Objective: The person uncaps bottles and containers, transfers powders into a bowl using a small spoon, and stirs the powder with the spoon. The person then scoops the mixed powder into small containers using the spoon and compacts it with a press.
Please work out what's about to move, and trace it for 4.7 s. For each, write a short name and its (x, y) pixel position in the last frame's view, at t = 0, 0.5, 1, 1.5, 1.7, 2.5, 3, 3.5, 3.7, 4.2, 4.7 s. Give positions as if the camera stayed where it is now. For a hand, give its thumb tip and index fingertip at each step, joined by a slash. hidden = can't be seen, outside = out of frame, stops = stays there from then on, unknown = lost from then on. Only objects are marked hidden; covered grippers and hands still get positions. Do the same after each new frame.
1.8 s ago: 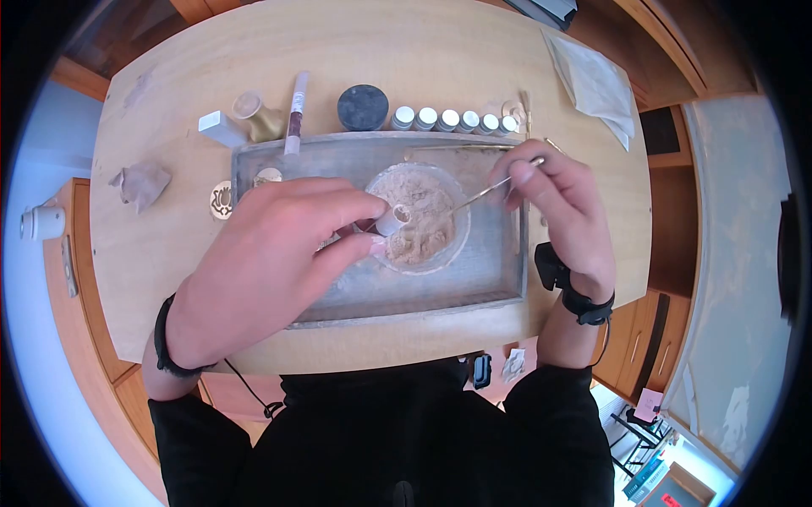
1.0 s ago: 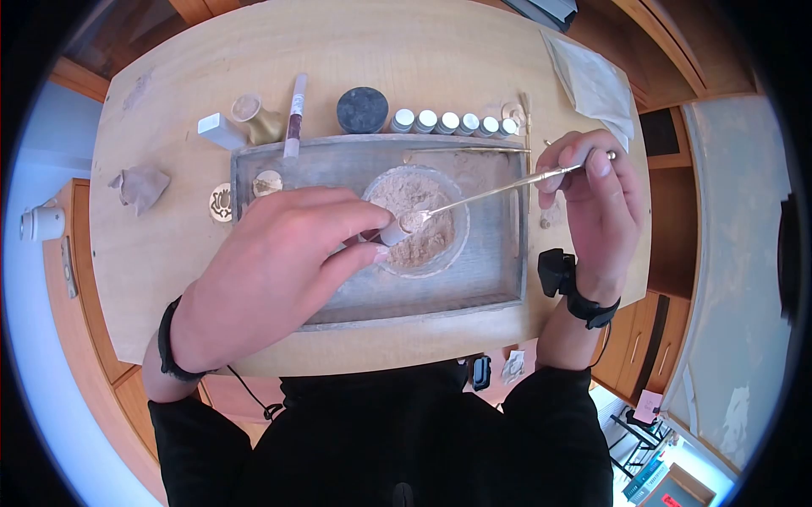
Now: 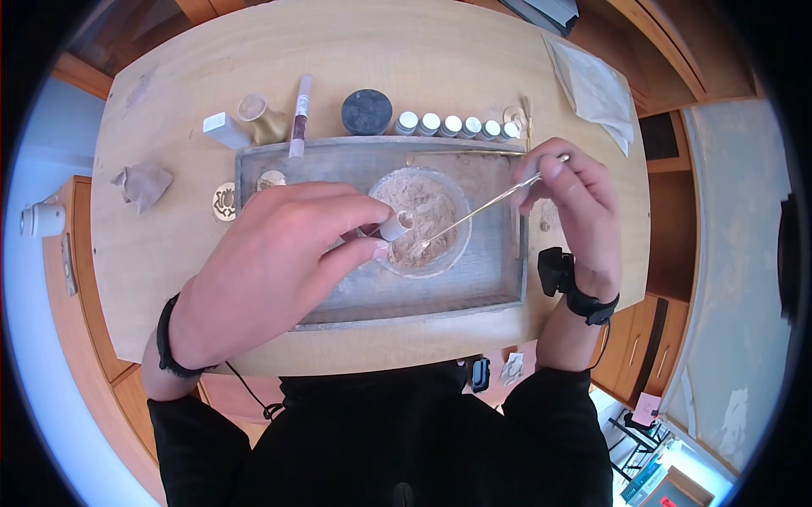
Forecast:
long gold spoon: (492, 202) (512, 195) (491, 191) (518, 185) (518, 186) (484, 199) (517, 182) (511, 193) (519, 192) (490, 200) (512, 192)
right hand: (547, 160)/(519, 172) (609, 176)/(567, 173) (520, 170)/(497, 178) (598, 146)/(562, 153) (607, 151)/(570, 156) (510, 171)/(487, 183) (589, 141)/(557, 154) (607, 169)/(564, 167) (628, 186)/(588, 179) (531, 160)/(506, 176) (611, 164)/(567, 164)

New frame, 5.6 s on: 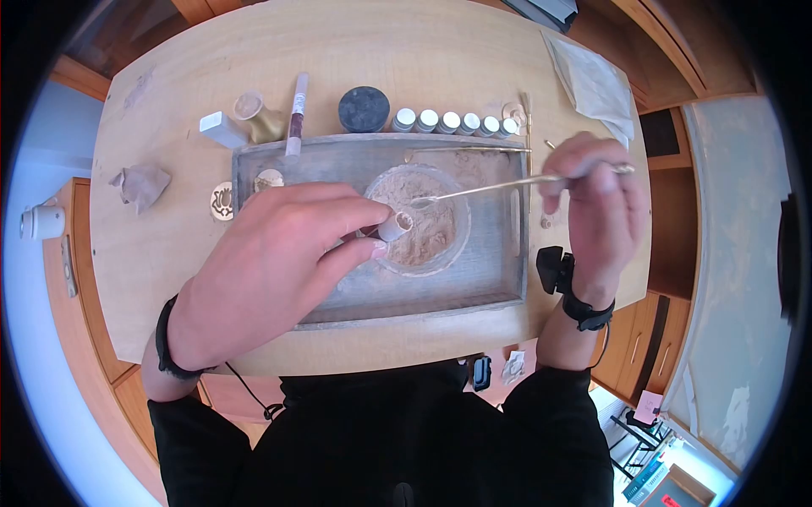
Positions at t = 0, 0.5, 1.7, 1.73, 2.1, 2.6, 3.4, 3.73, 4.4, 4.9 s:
small clear vial: (395, 227) (392, 225) (397, 230) (397, 230) (394, 228) (393, 228) (376, 207) (388, 225) stops
long gold spoon: (519, 183) (490, 200) (505, 175) (501, 182) (495, 195) (510, 186) (480, 202) (512, 181) (512, 190) (477, 202)
left hand: (372, 250)/(371, 223) (368, 249)/(369, 225) (373, 253)/(374, 228) (373, 253)/(374, 227) (372, 252)/(371, 225) (373, 251)/(372, 224) (354, 243)/(356, 209) (364, 247)/(369, 219) stops
right hand: (603, 173)/(564, 172) (532, 155)/(510, 174) (538, 150)/(515, 161) (529, 154)/(508, 168) (549, 146)/(523, 165) (604, 159)/(562, 162) (512, 161)/(492, 181) (583, 138)/(548, 150) (613, 180)/(570, 172) (515, 164)/(494, 178)

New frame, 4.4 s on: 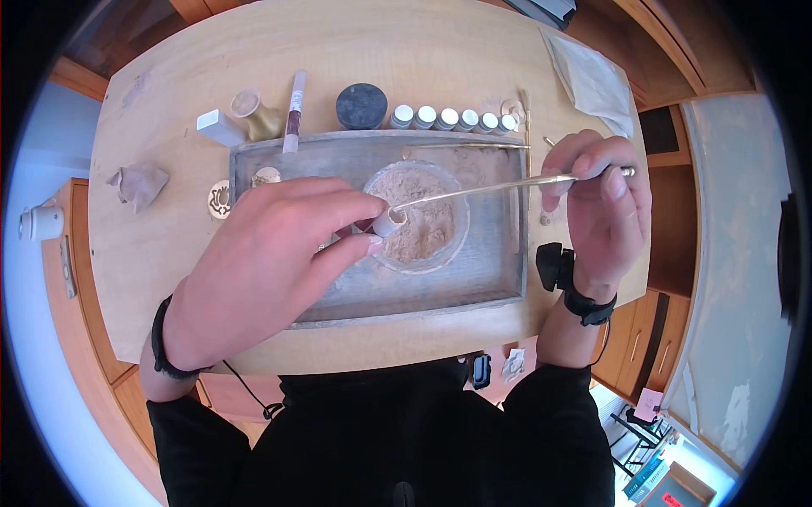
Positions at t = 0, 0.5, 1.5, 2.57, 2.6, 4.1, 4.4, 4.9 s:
long gold spoon: (511, 185) (476, 199) (511, 187) (518, 176) (518, 176) (513, 178) (510, 191) (484, 189)
right hand: (613, 175)/(570, 168) (514, 159)/(493, 174) (613, 176)/(568, 167) (605, 142)/(570, 147) (608, 143)/(572, 148) (606, 144)/(563, 150) (617, 188)/(572, 175) (514, 158)/(493, 173)

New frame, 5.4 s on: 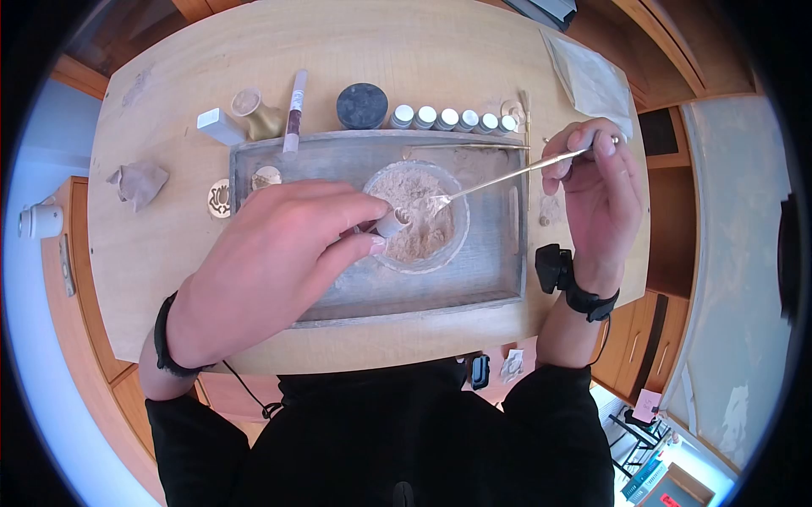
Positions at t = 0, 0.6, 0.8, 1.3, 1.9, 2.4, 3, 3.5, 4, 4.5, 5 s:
long gold spoon: (521, 171) (510, 169) (492, 174) (514, 174) (512, 193) (481, 192) (513, 176) (517, 192) (501, 171) (481, 192) (517, 172)
right hand: (606, 137)/(569, 142) (604, 160)/(562, 157) (524, 152)/(499, 160) (594, 136)/(558, 144) (624, 190)/(569, 175) (511, 166)/(486, 179) (604, 142)/(563, 145) (631, 198)/(586, 181) (573, 148)/(537, 151) (514, 165)/(488, 177) (600, 136)/(562, 141)

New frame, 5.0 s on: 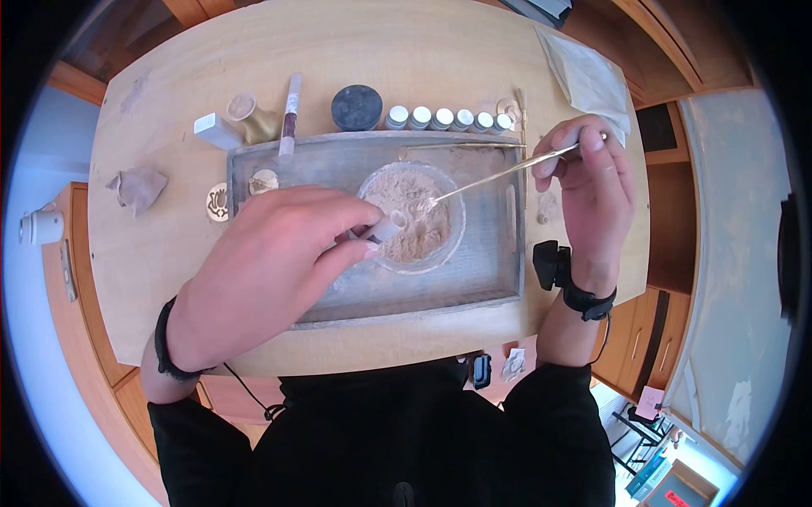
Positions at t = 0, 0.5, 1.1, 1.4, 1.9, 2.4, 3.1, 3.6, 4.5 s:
long gold spoon: (511, 170) (508, 181) (513, 186) (494, 172) (513, 169) (508, 192) (483, 190) (503, 186) (481, 188)
right hand: (595, 132)/(556, 138) (602, 152)/(559, 152) (624, 184)/(580, 169) (524, 157)/(500, 164) (590, 136)/(552, 145) (616, 186)/(569, 173) (542, 144)/(514, 162) (611, 159)/(562, 160) (496, 167)/(480, 181)

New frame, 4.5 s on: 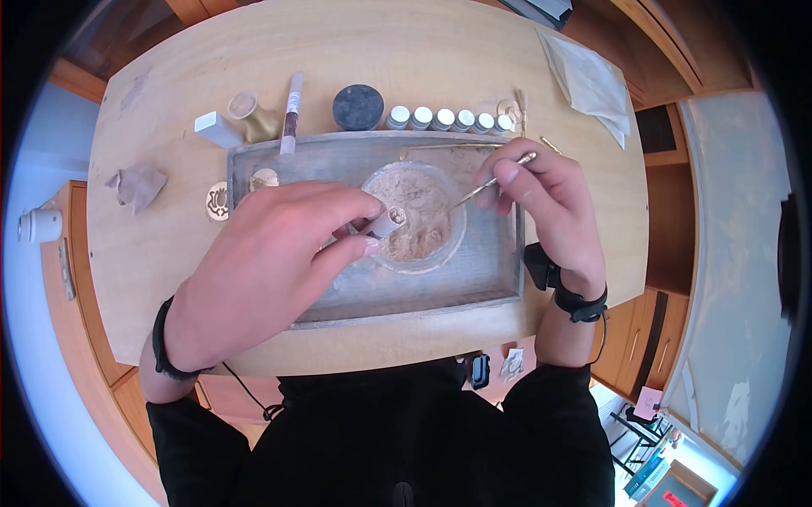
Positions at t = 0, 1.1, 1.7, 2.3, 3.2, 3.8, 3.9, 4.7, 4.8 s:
small clear vial: (387, 222) (370, 228) (369, 220) (390, 229) (381, 222) (386, 228) stops
long gold spoon: (482, 188) (499, 169) (481, 192) (517, 177) (477, 197) (508, 185) (506, 191) (502, 187) (517, 182)
left hand: (368, 249)/(365, 220) (349, 249)/(352, 221) (349, 247)/(355, 217) (367, 257)/(368, 229) stops
right hand: (497, 167)/(481, 181) (559, 143)/(529, 151) (504, 163)/(485, 180) (604, 143)/(567, 148) (513, 155)/(492, 175) (603, 156)/(558, 159) (608, 171)/(560, 168) (561, 140)/(529, 156) (604, 143)/(565, 150)

